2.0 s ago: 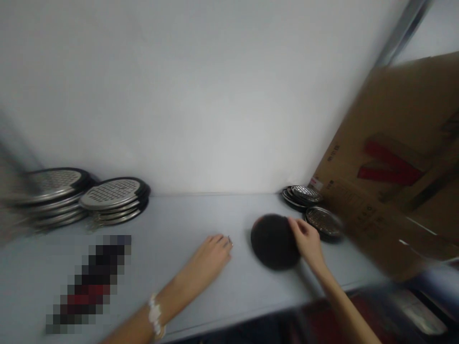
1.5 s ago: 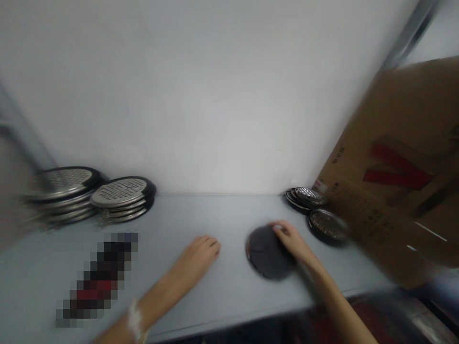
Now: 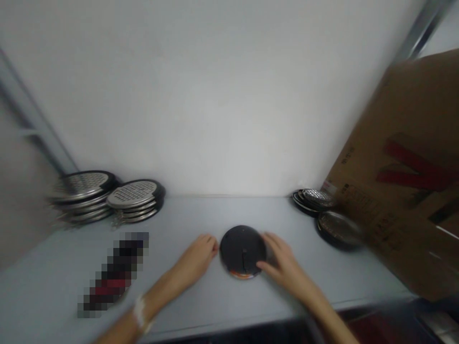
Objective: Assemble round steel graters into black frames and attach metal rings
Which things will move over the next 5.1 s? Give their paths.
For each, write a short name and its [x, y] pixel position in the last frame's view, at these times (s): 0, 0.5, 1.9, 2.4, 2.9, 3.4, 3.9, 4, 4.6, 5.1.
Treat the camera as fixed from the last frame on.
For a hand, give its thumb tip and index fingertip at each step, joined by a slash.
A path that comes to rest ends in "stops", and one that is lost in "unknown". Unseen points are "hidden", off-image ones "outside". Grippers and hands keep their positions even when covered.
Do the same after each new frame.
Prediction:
small metal ring with hook: [217, 248] [213, 249] [227, 254] [229, 251] [238, 257] [237, 257] [238, 256] [238, 256] [238, 253] [238, 250]
left hand: [215, 250]/[217, 255] [210, 249]/[213, 250] [222, 256]/[222, 263] [227, 246]/[226, 255] [234, 264]/[237, 271] [230, 265]/[234, 270] [230, 263]/[234, 270] [230, 263]/[234, 270] [232, 256]/[237, 264] [229, 260]/[233, 267]
right hand: [260, 263]/[260, 237] [266, 266]/[261, 249] [238, 248]/[229, 250] [229, 265]/[225, 263] [239, 257]/[233, 264] [240, 257]/[233, 265] [238, 257]/[233, 266] [239, 257]/[232, 266] [238, 251]/[233, 260] [242, 252]/[237, 252]

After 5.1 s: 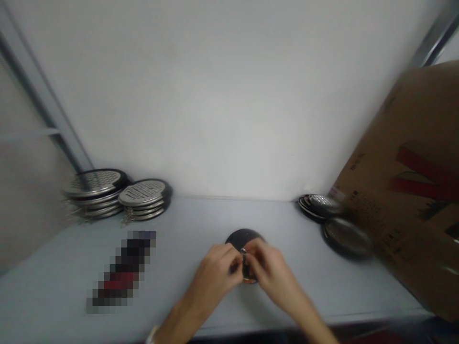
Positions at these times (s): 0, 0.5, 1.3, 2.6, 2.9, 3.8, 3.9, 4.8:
small metal ring with hook: [244, 252] [240, 256] [242, 253] [242, 251] [240, 251] [243, 253] [242, 251] [249, 275]
left hand: [235, 262]/[238, 269] [232, 261]/[237, 268] [243, 256]/[243, 250] [245, 254]/[237, 248] [243, 246]/[242, 249] [240, 250]/[243, 253] [238, 253]/[244, 256] [245, 272]/[249, 280]
right hand: [248, 255]/[243, 254] [247, 262]/[237, 270] [244, 250]/[241, 254] [245, 250]/[240, 259] [245, 248]/[241, 256] [237, 258]/[237, 243] [229, 271]/[231, 244] [255, 274]/[252, 279]

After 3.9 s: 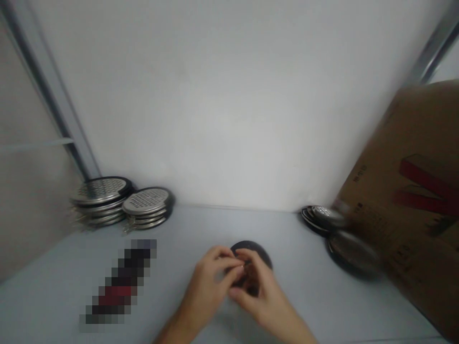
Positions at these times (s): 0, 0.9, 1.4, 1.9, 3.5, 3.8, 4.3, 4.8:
round steel grater in black frame: [250, 263] [250, 263] [250, 263] [245, 266] [189, 216] stops
perforated steel lid: [354, 253] [354, 253] [354, 253] [354, 253] [355, 256] [311, 267] [240, 275] [219, 251]
perforated steel grater disc: hidden hidden hidden hidden hidden [312, 265] [239, 275] [219, 250]
round gold metal tray: hidden hidden hidden hidden hidden [316, 247] [306, 250] [285, 269]
round black plastic frame: hidden hidden hidden hidden [353, 264] [325, 255] [311, 256] [291, 273]
small metal ring with hook: [245, 266] [252, 292] [253, 289] hidden hidden hidden hidden hidden
left hand: [241, 267]/[247, 270] [247, 288]/[252, 297] [248, 288]/[251, 299] [247, 295]/[257, 280] [195, 250]/[196, 228] [214, 259]/[216, 236] [232, 305]/[238, 270] [217, 265]/[217, 251]
right hand: [231, 286]/[234, 258] [258, 290]/[255, 296] [260, 291]/[257, 297] [257, 293]/[249, 295] [345, 274]/[355, 271] [316, 292]/[317, 289] [275, 294]/[265, 271] [296, 284]/[300, 287]

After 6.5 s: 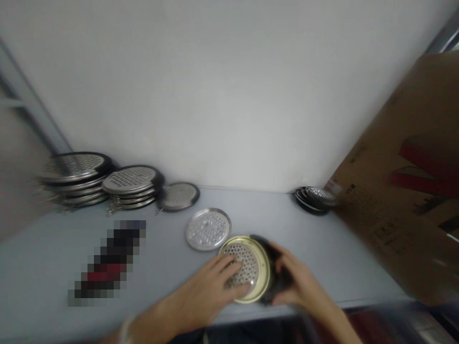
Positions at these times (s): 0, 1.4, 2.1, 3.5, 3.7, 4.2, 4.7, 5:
round black plastic frame: [267, 270] [297, 250] stops
left hand: [232, 299]/[252, 287] [231, 285]/[241, 265] [234, 287]/[242, 268] [228, 283]/[240, 265] [227, 284]/[240, 267] [229, 286]/[239, 269] [231, 280]/[237, 269] [232, 285]/[244, 270]
right hand: [272, 308]/[278, 276] [253, 303]/[258, 285] stops

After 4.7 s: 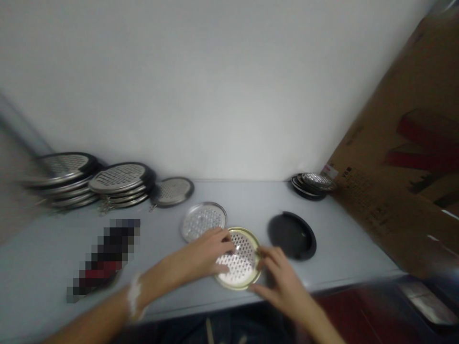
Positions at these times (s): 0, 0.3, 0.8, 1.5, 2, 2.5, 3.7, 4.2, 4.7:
perforated steel lid: [204, 223] [204, 223] [204, 223] [204, 223] [204, 223] [203, 223] [237, 257] stops
left hand: [227, 269]/[233, 258] [228, 274]/[239, 259] [223, 243]/[239, 233] [239, 271]/[245, 240] [230, 251]/[238, 237] [190, 244]/[197, 244] [214, 256]/[216, 245] [222, 283]/[225, 245] [225, 299]/[225, 251]
right hand: [252, 287]/[256, 270] [251, 287]/[256, 271] [251, 287]/[256, 270] [252, 286]/[256, 270] [252, 286]/[256, 269] [251, 285]/[256, 270] [253, 286]/[255, 246] [254, 285]/[252, 253] [254, 285]/[250, 258]

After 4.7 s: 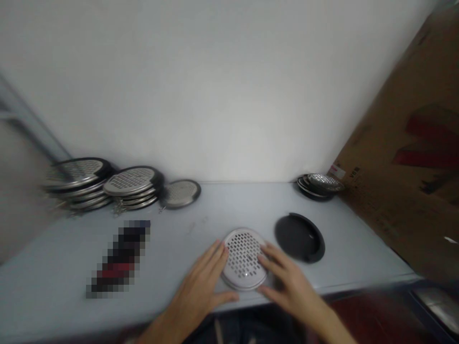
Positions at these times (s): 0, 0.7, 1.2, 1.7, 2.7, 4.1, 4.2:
perforated steel lid: [245, 258] [241, 269] [246, 261] [243, 254] hidden hidden hidden
round black plastic frame: [300, 238] [300, 238] [287, 242] [258, 256] [245, 234] [239, 234] [239, 234]
small metal ring: hidden hidden hidden hidden hidden [215, 205] [207, 211]
left hand: [234, 298]/[233, 251] [211, 254]/[214, 236] [232, 292]/[239, 256] [236, 286]/[240, 253] [210, 232]/[215, 231] [218, 212]/[219, 209] [209, 214]/[210, 210]
right hand: [263, 286]/[258, 258] [261, 308]/[258, 269] [300, 247]/[307, 255] [264, 292]/[267, 250] [234, 210]/[240, 211] [243, 218]/[239, 227] [243, 218]/[239, 225]

